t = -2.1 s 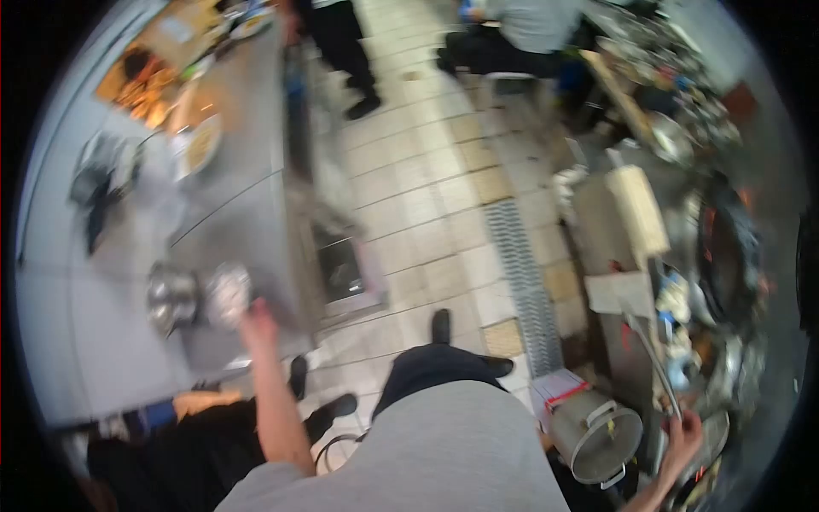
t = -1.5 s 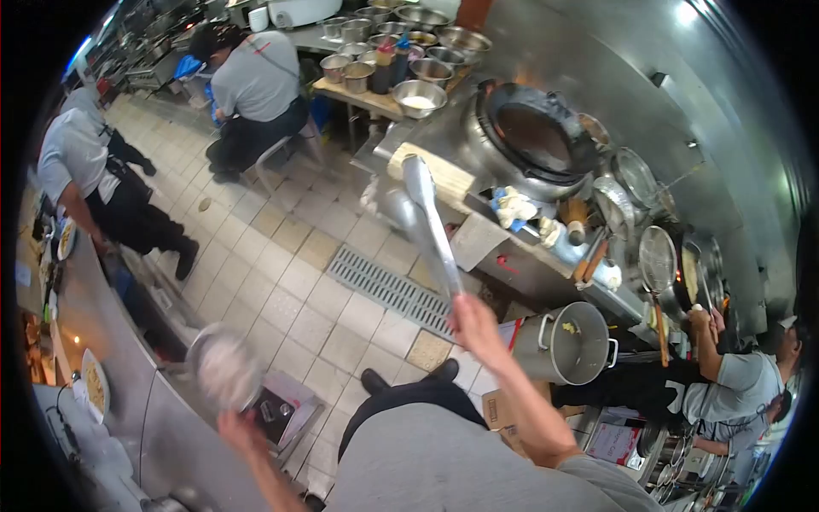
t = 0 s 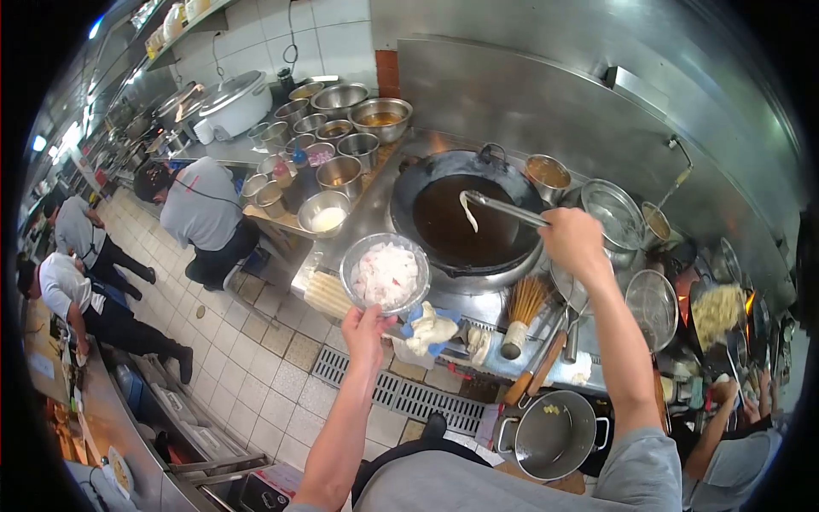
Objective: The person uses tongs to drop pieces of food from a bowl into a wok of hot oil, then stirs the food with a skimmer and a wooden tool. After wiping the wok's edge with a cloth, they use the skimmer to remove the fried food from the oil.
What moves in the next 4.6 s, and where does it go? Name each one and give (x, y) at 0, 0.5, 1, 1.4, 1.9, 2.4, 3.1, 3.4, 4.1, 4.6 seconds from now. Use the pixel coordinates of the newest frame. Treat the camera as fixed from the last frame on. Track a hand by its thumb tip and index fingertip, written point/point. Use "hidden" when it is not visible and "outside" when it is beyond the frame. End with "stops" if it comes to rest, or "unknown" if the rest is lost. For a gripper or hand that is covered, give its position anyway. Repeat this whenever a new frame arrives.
clear plastic bowl: (385, 274) (367, 298) (383, 277) (369, 270) (373, 281) (375, 277) (355, 265) (351, 274) (365, 269) (371, 268)
metal tongs: (507, 209) (461, 238) (465, 277) (490, 226) (430, 275) (442, 279) (472, 191) (461, 188) (465, 247) (495, 214)
left hand: (376, 307)/(375, 304) (356, 328)/(358, 328) (373, 306)/(377, 303) (357, 299)/(358, 300) (363, 312)/(366, 313) (365, 307)/(368, 307) (348, 292)/(350, 294) (345, 302)/(347, 305) (361, 295)/(363, 295) (362, 293)/(362, 298)
right hand: (547, 231)/(553, 227) (517, 257)/(518, 238) (517, 303)/(518, 290) (523, 239)/(526, 236) (478, 293)/(481, 278) (489, 297)/(491, 279) (520, 209)/(522, 198) (486, 209)/(492, 204) (521, 270)/(520, 254) (527, 239)/(534, 238)

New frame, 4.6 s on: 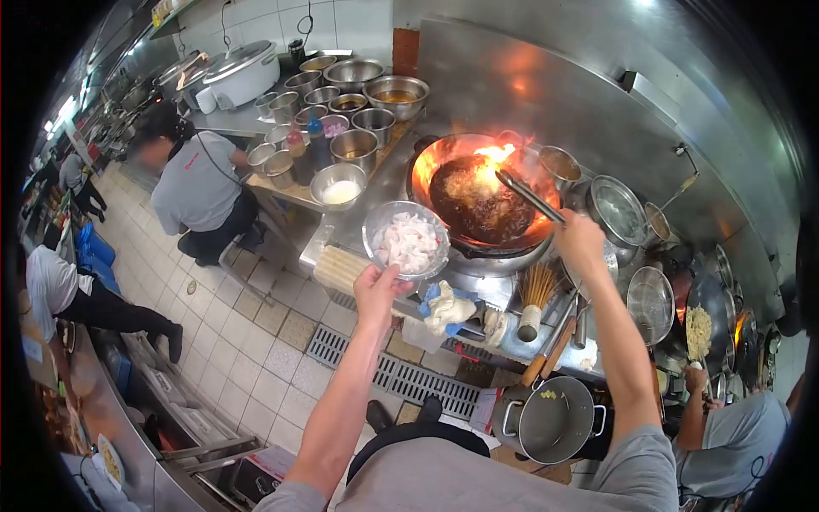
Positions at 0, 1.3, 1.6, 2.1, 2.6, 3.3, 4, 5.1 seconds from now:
clear plastic bowl: (406, 241) (411, 218) (423, 214) (408, 224) (419, 211) (420, 214) (407, 215) (411, 204)
metal tongs: (530, 197) (536, 185) (511, 213) (512, 204) (489, 220) (488, 230) (530, 205) (551, 204)
left hand: (395, 267)/(394, 272) (400, 242)/(400, 247) (408, 241)/(408, 247) (397, 245)/(397, 251) (405, 238)/(406, 241) (407, 241)/(407, 245) (396, 240)/(397, 243) (403, 226)/(401, 234)
right hand: (559, 224)/(565, 224) (566, 213)/(570, 204) (561, 232)/(560, 214) (544, 220)/(545, 212) (540, 238)/(533, 218) (535, 252)/(536, 239) (558, 236)/(564, 224) (569, 228)/(575, 222)

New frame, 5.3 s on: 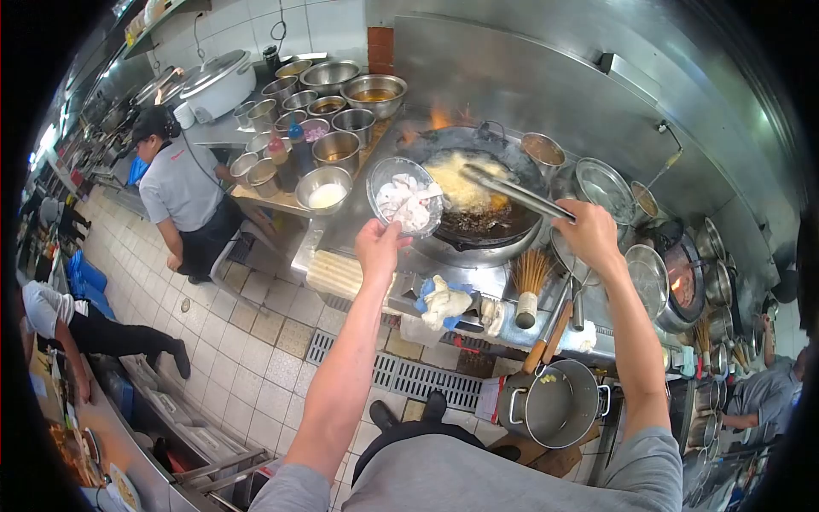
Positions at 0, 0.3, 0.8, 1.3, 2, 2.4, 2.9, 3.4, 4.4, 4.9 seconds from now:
clear plastic bowl: (404, 197) (415, 202) (396, 211) (410, 217) (406, 212) (385, 223) (409, 220) (384, 220) (386, 214) (414, 208)
metal tongs: (518, 193) (506, 207) (512, 200) (510, 219) (474, 219) (504, 207) (476, 234) (487, 211) (516, 212) (487, 237)
left hand: (395, 222)/(393, 231) (407, 225)/(401, 236) (387, 235)/(386, 243) (399, 240)/(397, 247) (397, 243)/(396, 251) (381, 243)/(378, 252) (402, 246)/(397, 258) (382, 241)/(377, 252) (382, 236)/(380, 249) (402, 235)/(396, 247)
right hand: (563, 220)/(563, 205) (550, 231)/(551, 220) (548, 230)/(551, 217) (559, 245)/(557, 229) (520, 243)/(522, 227) (542, 233)/(544, 223) (518, 253)/(519, 238) (517, 229)/(522, 223) (551, 233)/(555, 228) (542, 256)/(538, 239)

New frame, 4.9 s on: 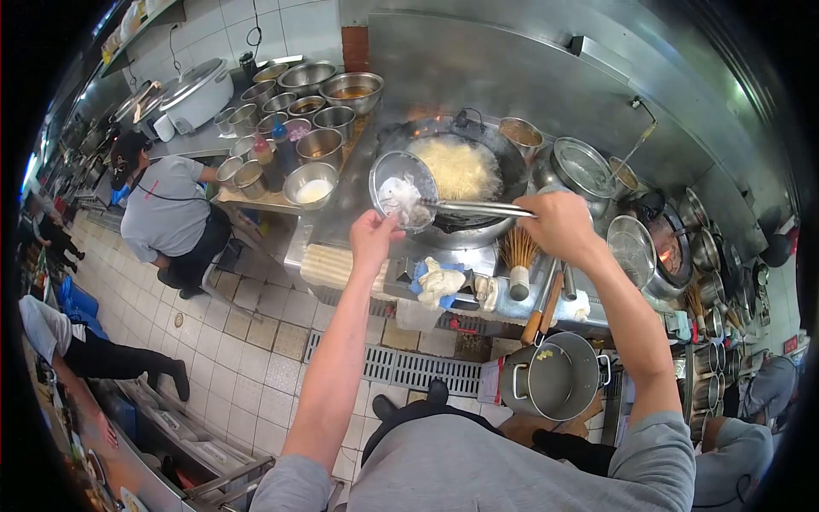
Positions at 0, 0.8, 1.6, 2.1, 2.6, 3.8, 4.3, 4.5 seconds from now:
clear plastic bowl: (403, 191) (403, 195) (388, 202) (408, 195) (421, 183) (382, 207) (405, 202) (392, 198)
metal tongs: (476, 209) (494, 214) (502, 185) (499, 203) (532, 179) (470, 176) (479, 201) (514, 168)
left hand: (394, 217)/(389, 229) (396, 223)/(393, 236) (383, 227)/(377, 241) (405, 219)/(402, 231) (419, 208)/(418, 217) (381, 229)/(382, 237) (401, 226)/(399, 234) (392, 220)/(389, 228)
right hand: (530, 221)/(524, 207) (542, 233)/(540, 215) (534, 210)/(539, 204) (553, 223)/(551, 208) (560, 189)/(563, 187) (508, 197)/(510, 188) (528, 215)/(526, 206) (561, 190)/(557, 178)

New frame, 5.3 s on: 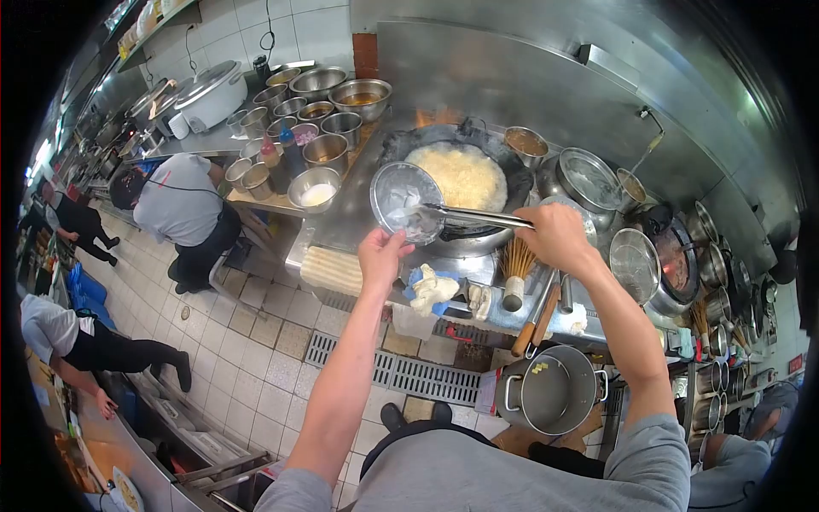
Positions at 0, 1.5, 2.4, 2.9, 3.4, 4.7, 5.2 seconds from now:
clear plastic bowl: (407, 202) (287, 269) hidden hidden hidden hidden hidden
metal tongs: (477, 216) (528, 216) (558, 368) (533, 414) (504, 419) hidden hidden
left hand: (401, 231)/(401, 238) (278, 300)/(278, 298) outside (224, 476)/(225, 477) (306, 436)/(300, 432) (310, 428)/(306, 432) (323, 405)/(317, 410)
right hand: (527, 229)/(521, 220) (548, 250)/(560, 238) (540, 403)/(549, 402) (518, 442)/(527, 442) (511, 443)/(522, 434) (456, 334)/(459, 331) (463, 336)/(463, 336)

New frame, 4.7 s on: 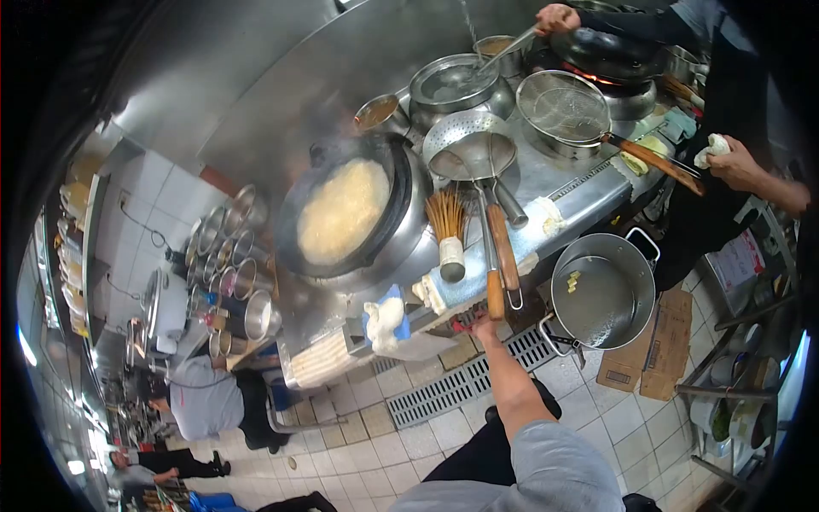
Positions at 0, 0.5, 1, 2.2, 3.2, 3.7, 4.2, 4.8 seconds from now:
mesh skimmer with wooden handle: (491, 195) (491, 195) (491, 195) (491, 195) (497, 130) (491, 134) (457, 166) (476, 159)
long metal ladle with wooden handle: (486, 230) (486, 230) (486, 230) (486, 230) (481, 201) (326, 319) (340, 387) (335, 362)
left hand: (395, 500)/(395, 505) (388, 477)/(389, 482) (389, 471)/(391, 478) (402, 478)/(407, 487) (504, 265)/(504, 271) (402, 449)/(393, 441) (390, 437)/(384, 437) (370, 422)/(380, 422)
right hand: (473, 318)/(473, 313) (472, 320)/(472, 319) (469, 322)/(472, 318) (517, 336)/(508, 346) (546, 254)/(549, 240) (554, 272)/(553, 254) (515, 287)/(513, 270) (539, 297)/(538, 268)

